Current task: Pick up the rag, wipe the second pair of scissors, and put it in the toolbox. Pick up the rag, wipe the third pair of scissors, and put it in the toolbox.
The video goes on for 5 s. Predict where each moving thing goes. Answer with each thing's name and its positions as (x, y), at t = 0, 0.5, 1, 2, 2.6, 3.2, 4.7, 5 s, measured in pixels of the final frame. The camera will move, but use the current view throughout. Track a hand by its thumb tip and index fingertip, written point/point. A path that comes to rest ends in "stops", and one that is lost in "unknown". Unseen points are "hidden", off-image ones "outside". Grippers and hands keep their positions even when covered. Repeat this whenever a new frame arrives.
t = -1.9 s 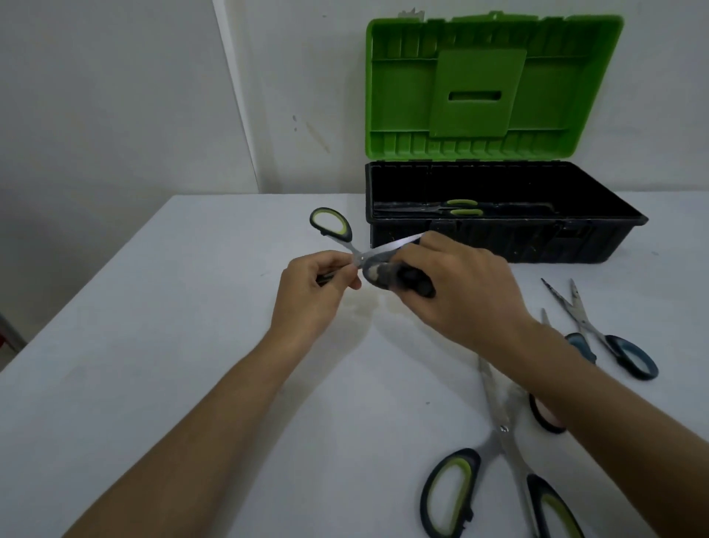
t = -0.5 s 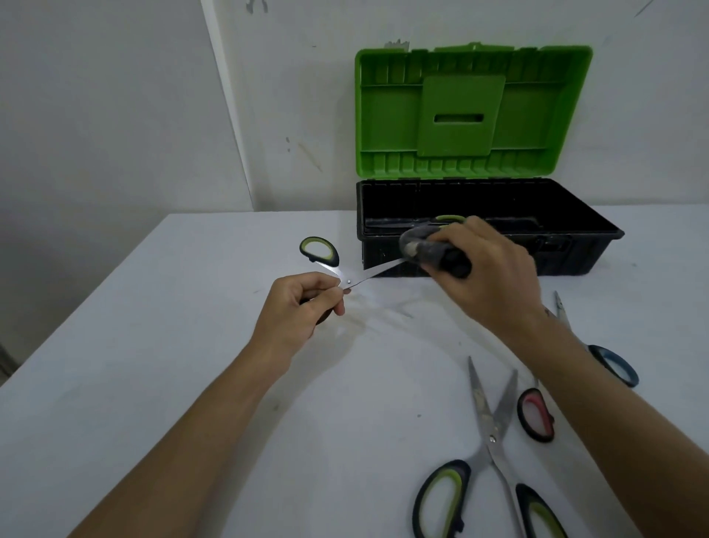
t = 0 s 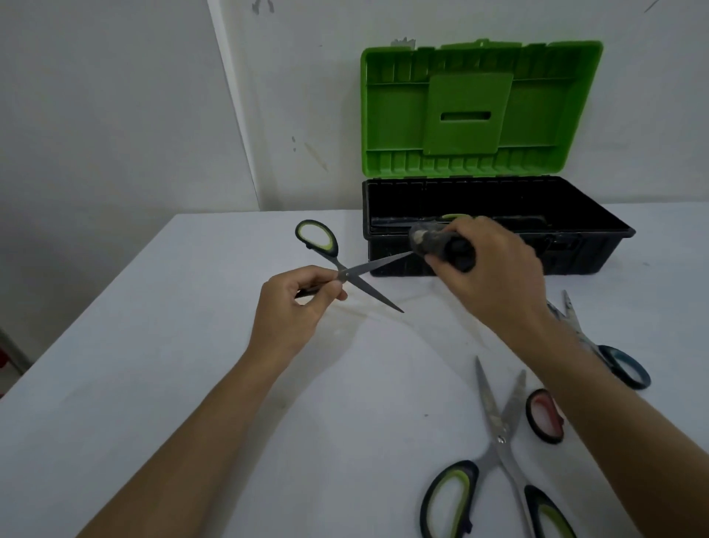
dark gray rag: (445, 246) (463, 258) (465, 273) (461, 277) (522, 160) (510, 168) (532, 290) (531, 291)
small green-and-black scissors: (345, 274) (356, 271) (351, 288) (371, 280) (425, 178) (421, 228) hidden hidden
large green-and-black scissors: (500, 440) (500, 440) (500, 440) (500, 440) (500, 440) hidden (460, 417) (431, 377)
left hand: (337, 282)/(345, 282) (346, 281)/(353, 280) (388, 316)/(336, 315) (374, 307)/(355, 278) (428, 192)/(423, 175) (429, 212)/(428, 207) (490, 446)/(460, 413) (445, 384)/(425, 381)
right hand: (428, 255)/(445, 242) (445, 268)/(457, 256) (445, 279)/(454, 265) (439, 279)/(449, 267) (499, 162)/(522, 147) (490, 177)/(507, 165) (524, 271)/(528, 262) (525, 274)/(528, 265)

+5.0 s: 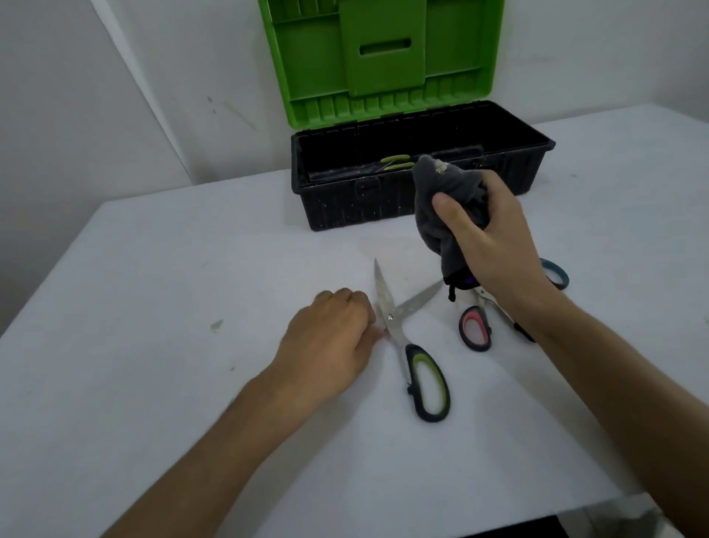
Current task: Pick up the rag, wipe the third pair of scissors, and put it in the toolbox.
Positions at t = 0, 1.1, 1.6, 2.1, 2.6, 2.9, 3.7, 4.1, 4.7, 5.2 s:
dark gray rag: (449, 214) (413, 210) (417, 210) (382, 249) (407, 226) (400, 235) (369, 198) (389, 151) (438, 171) (358, 202)
large green-and-black scissors: (391, 318) (378, 251) (385, 261) (389, 266) (383, 259) (383, 260) (367, 237) (368, 235) (356, 230) (364, 247)
left hand: (382, 317)/(366, 319) (373, 255)/(364, 271) (378, 264)/(369, 281) (375, 262)/(368, 278) (376, 265)/(373, 275) (376, 263)/(367, 279) (359, 236)/(319, 260) (358, 233)/(337, 260) (341, 221)/(344, 246) (356, 237)/(342, 265)
right hand: (439, 198)/(444, 190) (419, 221)/(406, 195) (424, 221)/(412, 190) (382, 260)/(371, 231) (393, 234)/(389, 206) (391, 244)/(386, 215) (363, 211)/(354, 184) (372, 160)/(380, 127) (416, 175)/(427, 145) (360, 213)/(342, 181)

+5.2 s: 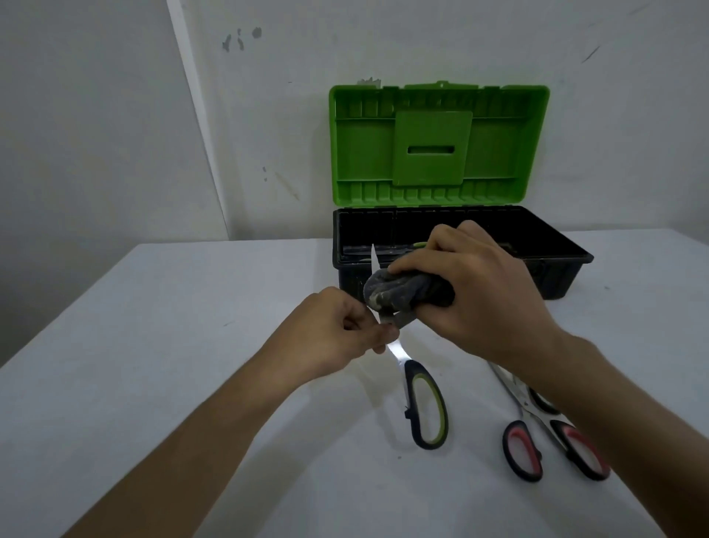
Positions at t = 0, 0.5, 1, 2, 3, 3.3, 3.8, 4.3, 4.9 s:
dark gray rag: (408, 291) (416, 285) (466, 270) (447, 233) (495, 255) (509, 273) (431, 323) (424, 330) (419, 334)
large green-and-black scissors: (389, 327) (395, 326) (381, 300) (389, 308) (346, 282) (338, 283) (333, 313) (345, 325) (362, 312)
left hand: (402, 326)/(383, 354) (406, 328)/(388, 356) (386, 298)/(378, 339) (402, 321)/(387, 345) (350, 282)/(337, 292) (337, 274)/(336, 254) (331, 303)/(324, 322) (342, 312)/(326, 312) (361, 311)/(350, 314)
right hand: (408, 302)/(394, 268) (396, 294)/(405, 275) (437, 278)/(453, 249) (423, 242)/(436, 219) (470, 239)/(486, 223) (483, 263)/(496, 246) (424, 331)/(430, 304) (419, 339)/(422, 313) (409, 342)/(410, 312)

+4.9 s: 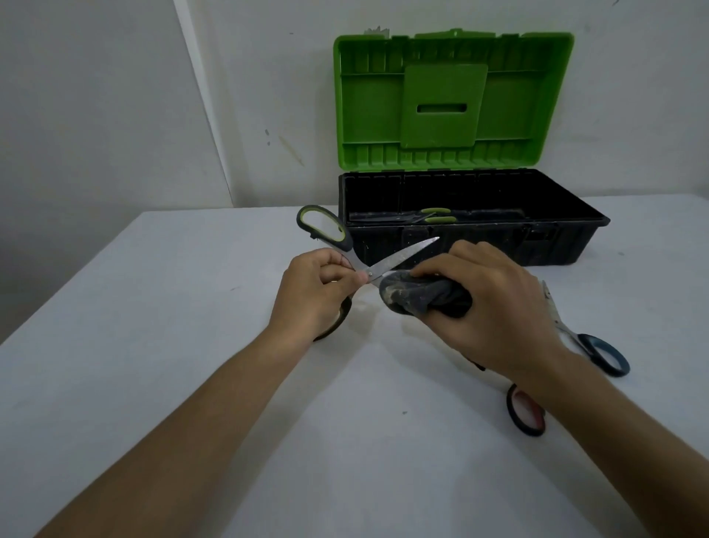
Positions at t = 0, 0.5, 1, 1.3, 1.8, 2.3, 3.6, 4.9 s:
dark gray rag: (425, 295) (464, 252) (450, 262) (472, 249) (469, 251) (427, 291) (396, 306) (380, 329)
large green-and-black scissors: (368, 275) (374, 281) (377, 280) (370, 275) (371, 268) (367, 271) (342, 255) (319, 246)
left hand: (367, 274)/(356, 277) (368, 276)/(362, 280) (373, 274)/(364, 279) (364, 271)/(357, 276) (364, 266)/(357, 274) (364, 267)/(353, 275) (338, 251)/(329, 257) (315, 243)/(312, 248)
right hand: (416, 303)/(417, 274) (444, 250)/(454, 236) (433, 264)/(444, 242) (453, 250)/(465, 232) (447, 251)/(453, 224) (420, 293)/(407, 266) (404, 300)/(383, 277) (380, 334)/(368, 303)

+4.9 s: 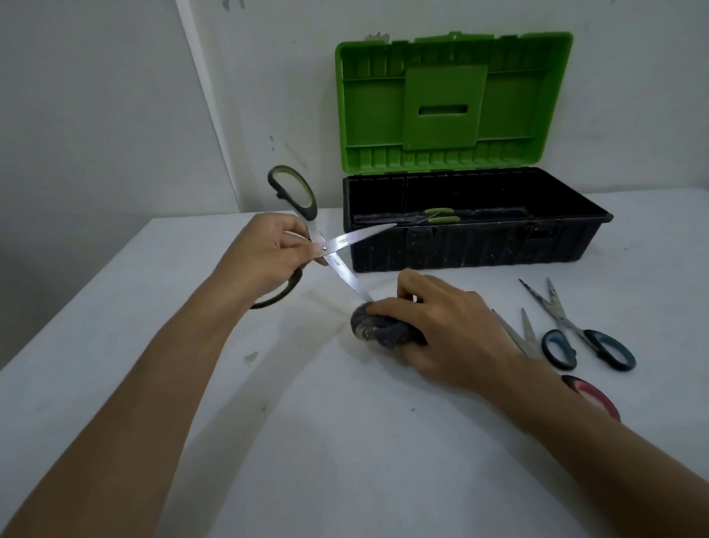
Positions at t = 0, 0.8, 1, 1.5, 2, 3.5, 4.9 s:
dark gray rag: (387, 328) (391, 329) (396, 333) (446, 278) (463, 266) (573, 149) (632, 257)
large green-and-black scissors: (326, 249) (342, 263) (320, 233) (339, 222) (347, 243) (436, 144) (442, 220)
left hand: (322, 245)/(319, 251) (340, 258)/(336, 256) (312, 227)/(312, 226) (328, 226)/(337, 221) (347, 250)/(345, 239) (454, 134)/(447, 138) (549, 254)/(529, 264)
right hand: (387, 333)/(374, 303) (390, 341)/(370, 308) (396, 344)/(373, 313) (438, 285)/(429, 253) (447, 266)/(444, 239) (557, 126)/(562, 116) (623, 230)/(636, 211)

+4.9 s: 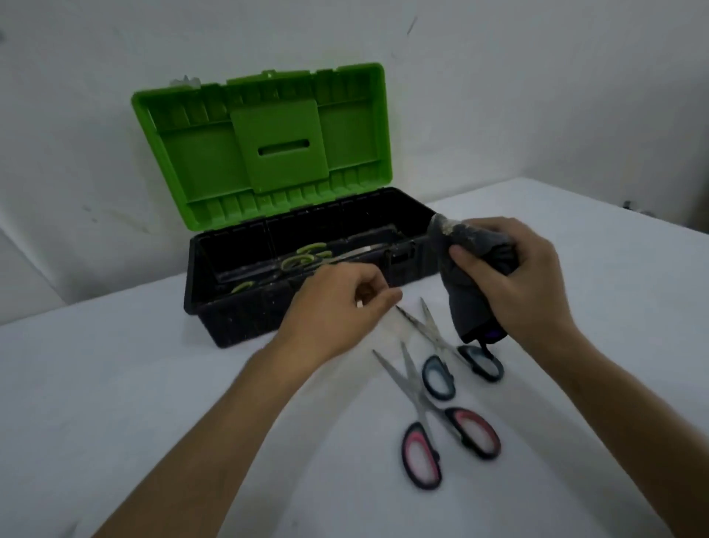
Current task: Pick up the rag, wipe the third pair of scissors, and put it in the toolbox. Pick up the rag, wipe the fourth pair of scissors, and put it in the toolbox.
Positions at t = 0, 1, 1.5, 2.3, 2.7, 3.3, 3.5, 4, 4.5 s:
dark gray rag: (470, 275) (365, 308) (308, 371) (339, 342) (331, 353) (316, 363) (325, 354) (301, 385) (319, 348)
red-and-black scissors: (418, 396) (292, 369) (290, 381) (285, 385) (283, 387) (280, 389) (283, 386) (276, 381) (277, 385)
left hand: (401, 288)/(386, 302) (278, 393)/(284, 368) (284, 386)/(292, 413) (279, 394)/(275, 421) (279, 392)/(275, 419) (275, 395)/(274, 415) (277, 398)/(277, 409) (270, 393)/(268, 413) (268, 394)/(267, 420)
right hand: (456, 251)/(460, 232) (347, 298)/(345, 269) (303, 379)/(288, 344) (332, 347)/(320, 313) (322, 361)/(307, 317) (315, 371)/(296, 347) (319, 364)/(306, 341) (303, 390)/(283, 361) (314, 357)/(303, 323)

